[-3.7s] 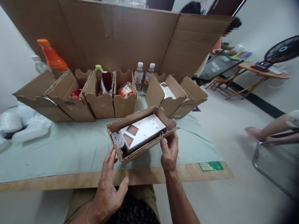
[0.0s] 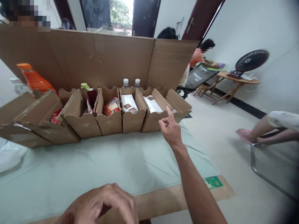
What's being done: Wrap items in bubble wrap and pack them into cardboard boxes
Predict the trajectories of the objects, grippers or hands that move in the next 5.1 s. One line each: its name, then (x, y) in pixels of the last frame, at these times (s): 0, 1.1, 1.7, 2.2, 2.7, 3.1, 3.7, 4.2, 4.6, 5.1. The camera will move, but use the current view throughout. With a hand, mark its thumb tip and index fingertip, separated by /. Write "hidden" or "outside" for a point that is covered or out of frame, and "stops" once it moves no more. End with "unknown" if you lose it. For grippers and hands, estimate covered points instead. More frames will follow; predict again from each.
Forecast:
cardboard box with cracker packet: (110, 112) (110, 112) (108, 134) (143, 184) (106, 137) (109, 135) (106, 136) stops
short bubble wrap strip: (10, 159) (10, 159) (10, 159) (10, 159) (10, 159) (10, 159) (10, 159) outside (96, 191) (106, 179)
left hand: outside (128, 183)/(134, 177) (93, 208)/(106, 193) (102, 197)/(103, 163) (90, 155)/(86, 143) (96, 160)/(87, 145) (23, 174)/(24, 160) outside (75, 195)/(83, 187) (71, 202)/(74, 174)
right hand: (159, 121)/(161, 110) (136, 123)/(134, 114) (116, 151)/(113, 154) (172, 212)/(175, 187) (130, 152)/(133, 143) (130, 159)/(134, 148) (131, 155)/(138, 145) (132, 155)/(136, 148) (93, 201)/(93, 188) (113, 178)/(113, 179)

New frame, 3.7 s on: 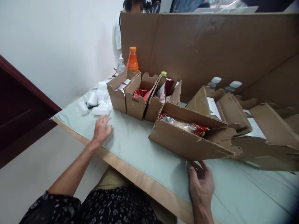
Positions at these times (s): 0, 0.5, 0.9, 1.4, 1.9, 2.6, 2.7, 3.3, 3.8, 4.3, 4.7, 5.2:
short bubble wrap strip: (101, 110) (100, 114) (151, 170) (162, 168) (177, 187) (163, 168) (165, 170) (167, 171) (161, 169) (157, 186) (162, 178) (161, 170)
left hand: (113, 126)/(114, 118) (97, 117)/(100, 117) (146, 163)/(150, 161) (145, 167)/(142, 146) (152, 176)/(154, 167) (145, 152)/(145, 145) (145, 153)/(146, 143) (148, 169)/(154, 161) (144, 156)/(143, 155) (165, 162)/(170, 159) (147, 202)/(155, 185) (148, 177)/(154, 167)
right hand: (190, 164)/(198, 158) (194, 166)/(197, 160) (161, 179)/(158, 169) (185, 177)/(179, 176) (211, 205)/(209, 199) (195, 184)/(200, 179) (199, 185)/(206, 178) (189, 191)/(188, 181) (185, 175)/(184, 173) (160, 221)/(157, 207) (177, 213)/(164, 198) (165, 200)/(159, 189)

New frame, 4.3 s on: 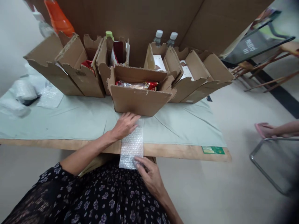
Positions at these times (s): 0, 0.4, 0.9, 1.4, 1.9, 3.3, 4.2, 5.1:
cardboard box with cracker packet: (140, 92) (140, 92) (140, 92) (140, 92) (140, 92) (140, 92) (140, 92) (104, 90)
short bubble wrap strip: (132, 144) (134, 137) (133, 132) (132, 132) (132, 133) (168, 113) (154, 91) (154, 91)
left hand: (134, 124)/(138, 119) (124, 158)/(128, 144) (123, 141)/(126, 131) (124, 140)/(127, 137) (125, 141)/(129, 137) (130, 112)/(129, 90) (126, 101)/(128, 86) (91, 114)/(76, 100)
right hand: (137, 164)/(134, 157) (146, 152)/(138, 149) (140, 150)/(134, 145) (141, 142)/(138, 138) (139, 141)/(135, 138) (178, 118)/(174, 116) (163, 83)/(166, 82) (134, 121)/(137, 107)

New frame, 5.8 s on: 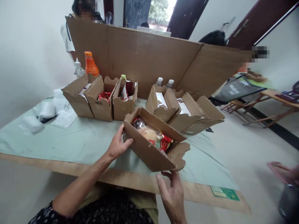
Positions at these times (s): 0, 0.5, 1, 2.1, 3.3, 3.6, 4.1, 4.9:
cardboard box with cracker packet: (154, 141) (152, 136) (154, 131) (146, 111) (144, 102) (143, 94) stops
cardboard box with red and white pouch: (125, 99) (125, 99) (125, 99) (125, 99) (125, 99) (125, 99) (122, 103) (146, 145)
left hand: (132, 139)/(128, 124) (142, 160)/(136, 139) (144, 159)/(141, 135) (133, 128)/(133, 119) (137, 135)/(141, 130) (137, 134)/(141, 130) (128, 155)/(133, 149) (114, 145)/(111, 126)
right hand: (159, 175)/(164, 167) (164, 153)/(165, 145) (159, 156)/(162, 152) (148, 137)/(152, 126) (147, 107)/(147, 105) (134, 106)/(132, 98) (129, 110)/(127, 112) (174, 178)/(180, 160)

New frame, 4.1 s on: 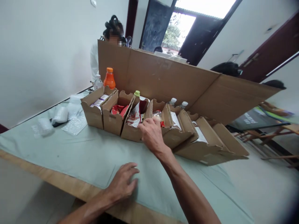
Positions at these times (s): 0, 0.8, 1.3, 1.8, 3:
cardboard box with cracker packet: (158, 114) (158, 114) (158, 114) (156, 120) (156, 120)
cardboard box with red and white pouch: (135, 120) (156, 175) (145, 157) (141, 163) (139, 159)
left hand: (133, 179)/(139, 172) (123, 167)/(120, 143) (126, 161)/(121, 148) (120, 164)/(118, 156) (121, 165)/(116, 160)
right hand: (142, 129)/(138, 129) outside/(197, 201) (166, 187)/(169, 167) (164, 135)/(158, 127) (165, 131)/(164, 131)

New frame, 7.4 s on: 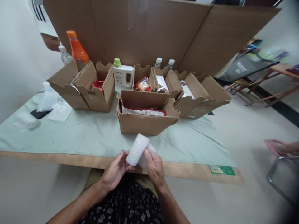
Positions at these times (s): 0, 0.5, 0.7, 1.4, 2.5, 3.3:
long bubble wrap strip: (139, 150) (124, 141) (121, 145) (129, 146) (133, 146) (134, 146)
left hand: (126, 149)/(134, 152) (122, 153)/(108, 132) (118, 145)/(99, 127) (112, 133)/(106, 121) (102, 140)/(100, 129) (101, 143)/(98, 138)
right hand: (144, 147)/(138, 153) (136, 147)/(129, 144) (131, 156)/(122, 149) (149, 161)/(139, 155) (166, 147)/(166, 141) (165, 148)/(167, 142)

